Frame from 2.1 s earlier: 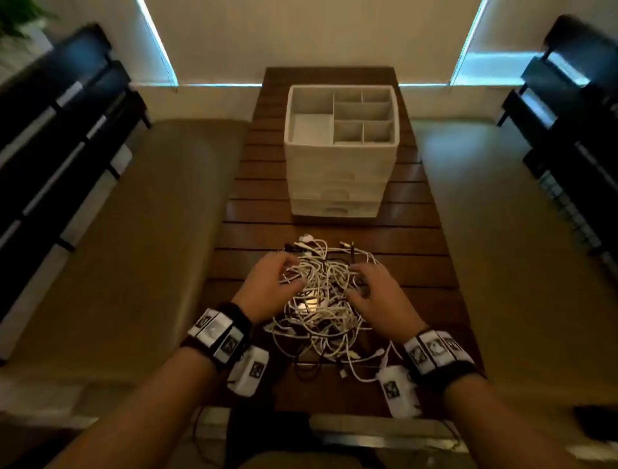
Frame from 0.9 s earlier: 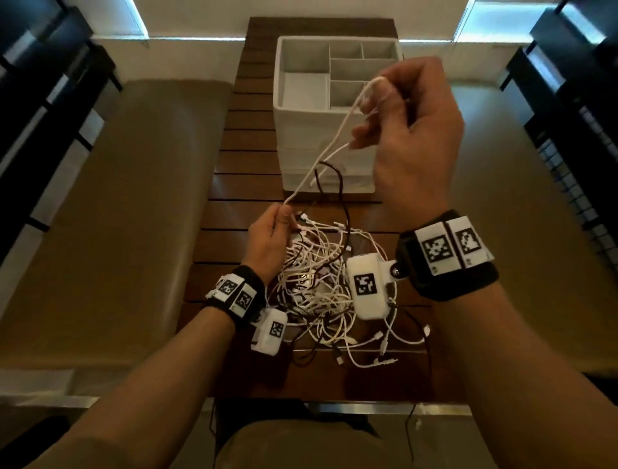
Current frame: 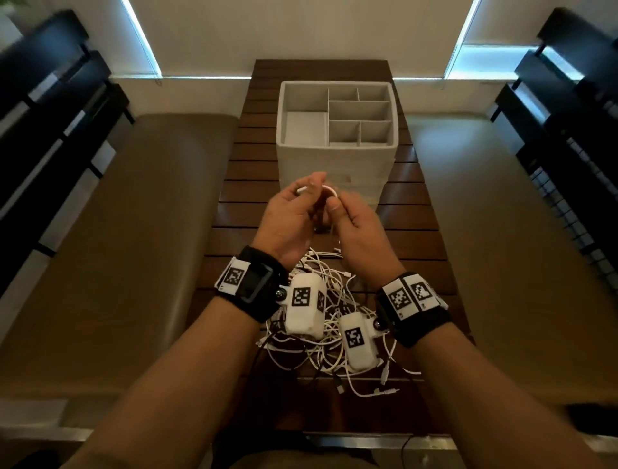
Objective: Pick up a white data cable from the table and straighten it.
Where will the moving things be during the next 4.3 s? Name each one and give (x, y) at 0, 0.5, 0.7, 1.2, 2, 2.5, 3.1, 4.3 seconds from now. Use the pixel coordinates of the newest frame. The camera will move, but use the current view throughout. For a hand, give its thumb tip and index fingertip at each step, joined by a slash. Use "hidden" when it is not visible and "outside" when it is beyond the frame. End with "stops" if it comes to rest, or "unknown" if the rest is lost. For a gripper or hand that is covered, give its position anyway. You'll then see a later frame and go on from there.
white data cable: (326, 190) (315, 183) (299, 173) (317, 207) (299, 180) (305, 213) (335, 242) (339, 219)
left hand: (317, 179)/(328, 181) (325, 167)/(350, 185) (296, 143)/(317, 172) (307, 167)/(312, 193) (253, 140)/(256, 162) (267, 184)/(270, 211) (273, 195)/(293, 229) (256, 171)/(266, 203)
right hand: (333, 197)/(319, 204) (330, 197)/(316, 205) (315, 208)/(307, 207) (319, 197)/(315, 211) (348, 223)/(352, 242) (371, 257)/(374, 266) (367, 224)/(367, 238) (413, 192)/(399, 214)

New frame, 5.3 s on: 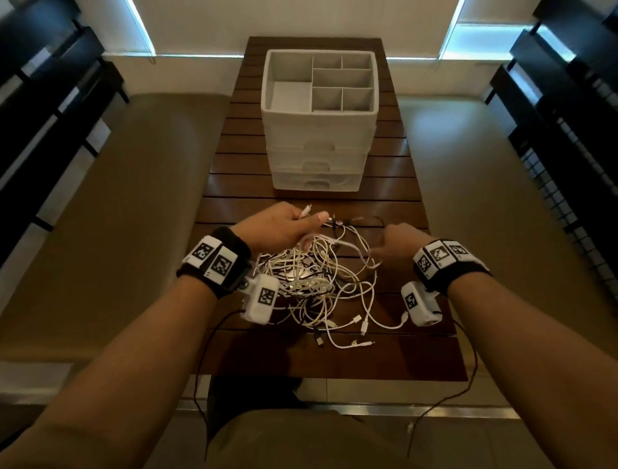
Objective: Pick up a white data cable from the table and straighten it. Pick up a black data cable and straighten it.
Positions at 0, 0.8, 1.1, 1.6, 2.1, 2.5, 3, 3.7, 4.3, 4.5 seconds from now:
white data cable: (336, 242) (303, 220) (288, 166) (296, 151) (299, 192) (283, 187) (226, 110) (349, 190) (248, 184) (277, 171)
black data cable: (367, 220) (354, 221) (359, 174) (317, 167) (303, 185) (264, 165) (245, 127) (319, 160) (245, 174) (287, 167)
tangled pile of cables: (311, 278) (311, 278) (311, 278) (311, 278) (311, 278) (296, 276) (302, 226) (313, 243) stops
left hand: (325, 213)/(308, 247) (296, 170)/(303, 195) (297, 158)/(322, 179) (303, 144)/(328, 160) (259, 87)/(285, 117) (174, 49)/(206, 76) (237, 101)/(258, 132) (287, 118)/(304, 151) (193, 47)/(212, 98) (222, 35)/(251, 94)
right hand: (369, 248)/(387, 256) (367, 226)/(364, 218) (355, 160)/(355, 165) (318, 181)/(310, 169) (301, 216)/(316, 231) (311, 300)/(318, 274) (317, 263)/(315, 241) (329, 151)/(337, 171) (355, 229)/(352, 192) (278, 220)/(275, 149)

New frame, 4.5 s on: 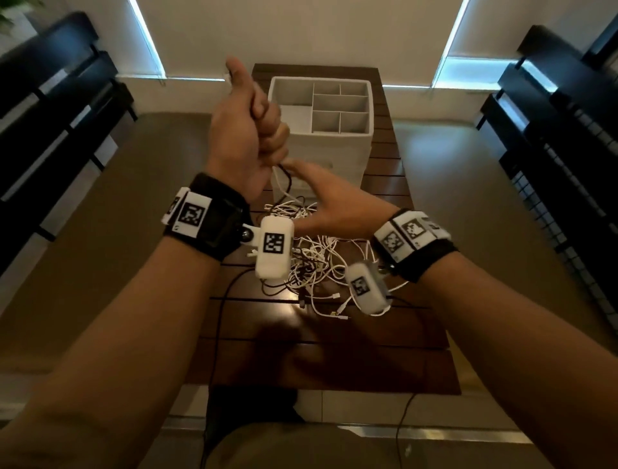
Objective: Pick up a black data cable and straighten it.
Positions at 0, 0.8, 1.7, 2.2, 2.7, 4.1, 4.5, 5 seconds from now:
white data cable: (278, 184) (302, 142) (305, 161) (313, 145) (310, 164) (317, 262) (318, 295) (314, 314)
black data cable: (288, 180) (309, 181) (315, 156) (323, 127) (320, 154) (317, 264) (310, 279) (298, 282)
left hand: (234, 66)/(258, 116) (340, 152)/(330, 152) (263, 155)/(266, 160) (289, 156)/(293, 170) (317, 196)/(317, 211) (259, 172)/(252, 202) (259, 174)/(250, 203) (268, 195)/(266, 219)
right hand: (278, 229)/(277, 165) (311, 166)/(308, 168) (348, 176)/(363, 200) (371, 147)/(378, 175) (342, 157)/(352, 182) (336, 284)/(358, 307) (343, 325)/(352, 310) (309, 257)/(314, 253)

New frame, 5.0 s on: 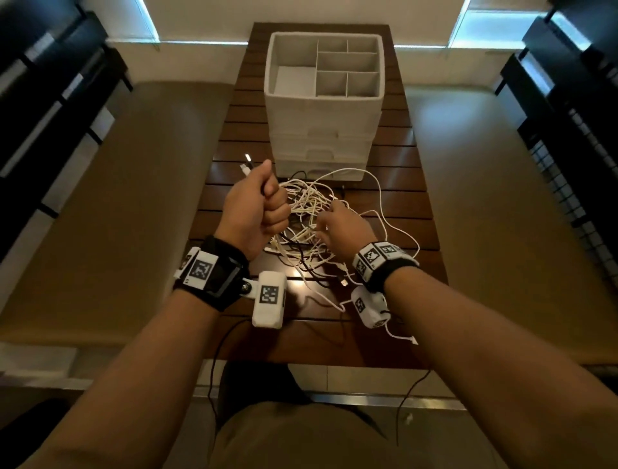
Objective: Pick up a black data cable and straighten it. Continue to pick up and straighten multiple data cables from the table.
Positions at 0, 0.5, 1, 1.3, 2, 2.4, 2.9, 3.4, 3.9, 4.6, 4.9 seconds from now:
white data cable: (319, 292) (339, 282) (347, 286) (348, 284) (313, 291) (314, 279) (322, 275) (316, 294) (311, 295) stops
black data cable: (301, 259) (312, 228) (294, 163) (296, 185) (295, 251) (304, 248) (308, 225) (291, 240) (286, 244) (280, 242) (288, 255)
black data cable: hidden (298, 165) (307, 118) (311, 127) (348, 77) (350, 138) (327, 184) (320, 190) (300, 151) (329, 131) (318, 145)
left hand: (269, 165)/(266, 192) (265, 128)/(300, 146) (255, 54)/(292, 68) (239, 106)/(264, 109) (296, 170)/(310, 177) (286, 142)/(305, 163) (263, 122)/(278, 159) (298, 143)/(298, 171) (290, 171)/(304, 183) (291, 164)/(305, 178) (277, 194)/(295, 189)
right hand: (314, 233)/(318, 229) (318, 189)/(321, 191) (333, 148)/(328, 145) (353, 149)/(350, 149) (390, 93)/(366, 106) (349, 169)/(330, 179) (340, 190)/(335, 190) (300, 160)/(293, 168) (313, 240)/(309, 236) (299, 144)/(290, 151) (307, 105)/(298, 107)

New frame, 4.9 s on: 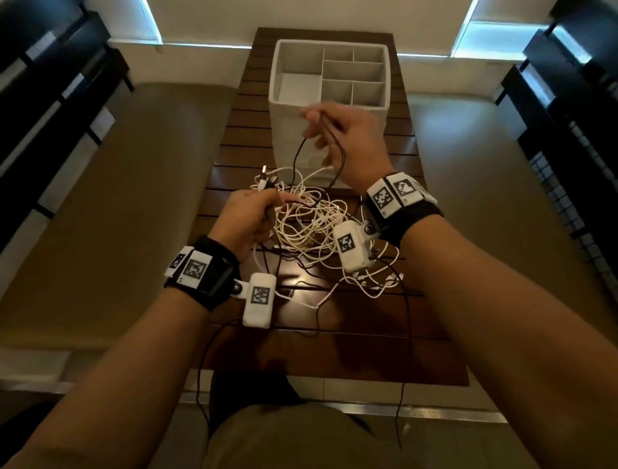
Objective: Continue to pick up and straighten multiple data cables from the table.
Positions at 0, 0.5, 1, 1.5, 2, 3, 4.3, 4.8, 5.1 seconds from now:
white data cable: (311, 306) (319, 291) (325, 295) (304, 295) (297, 217) (301, 225) (295, 238) (291, 236) (279, 240)
black data cable: (290, 266) (307, 255) (297, 252) (285, 252) (297, 214) (291, 221) (291, 236) (287, 232) (275, 237)
black data cable: (323, 155) (316, 159) (309, 196) (314, 115) (339, 243) (310, 231) (305, 244) (301, 241) (291, 250)
left hand: (281, 203)/(299, 199) (292, 129)/(303, 168) (323, 131)/(310, 173) (289, 175)/(299, 188) (207, 116)/(229, 151) (186, 107)/(190, 159) (192, 117)/(180, 157) (173, 115)/(168, 157) (163, 112)/(159, 152)
right hand: (313, 115)/(304, 116) (315, 142)/(296, 124) (307, 188)/(302, 191) (346, 92)/(347, 90) (424, 254)/(431, 258) (328, 250)/(347, 265) (346, 273)/(365, 293) (347, 269)/(366, 284) (334, 278)/(355, 287)

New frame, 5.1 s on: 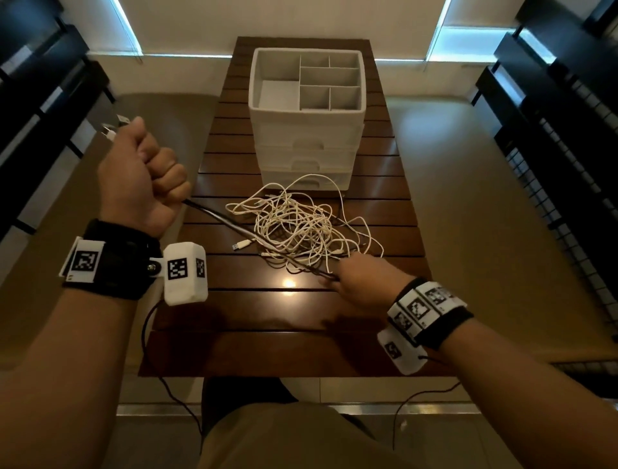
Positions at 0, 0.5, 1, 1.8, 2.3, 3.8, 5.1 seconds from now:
white data cable: (263, 242) (265, 263) (281, 311) (299, 316) (305, 310) (273, 288) (291, 305)
black data cable: (259, 239) (255, 254) (265, 298) (285, 302) (286, 275) (288, 293) (281, 277)
black data cable: (275, 251) (275, 253) (285, 277) (299, 287) (307, 265) (313, 273) (301, 286)
white data cable: hidden (312, 177) (293, 189) (297, 97) (282, 161) (299, 142) (308, 232)
left hand: (142, 121)/(139, 160) (149, 138)/(155, 182) (215, 176)/(205, 209) (251, 177)/(278, 193) (259, 154)/(290, 174) (204, 145)/(234, 182) (255, 160)/(285, 180)
right hand: (320, 277)/(341, 285) (310, 265)/(313, 252) (302, 197)/(293, 180) (320, 73)/(321, 82) (291, 158)/(295, 162) (342, 133)/(343, 139) (276, 205)/(288, 223)

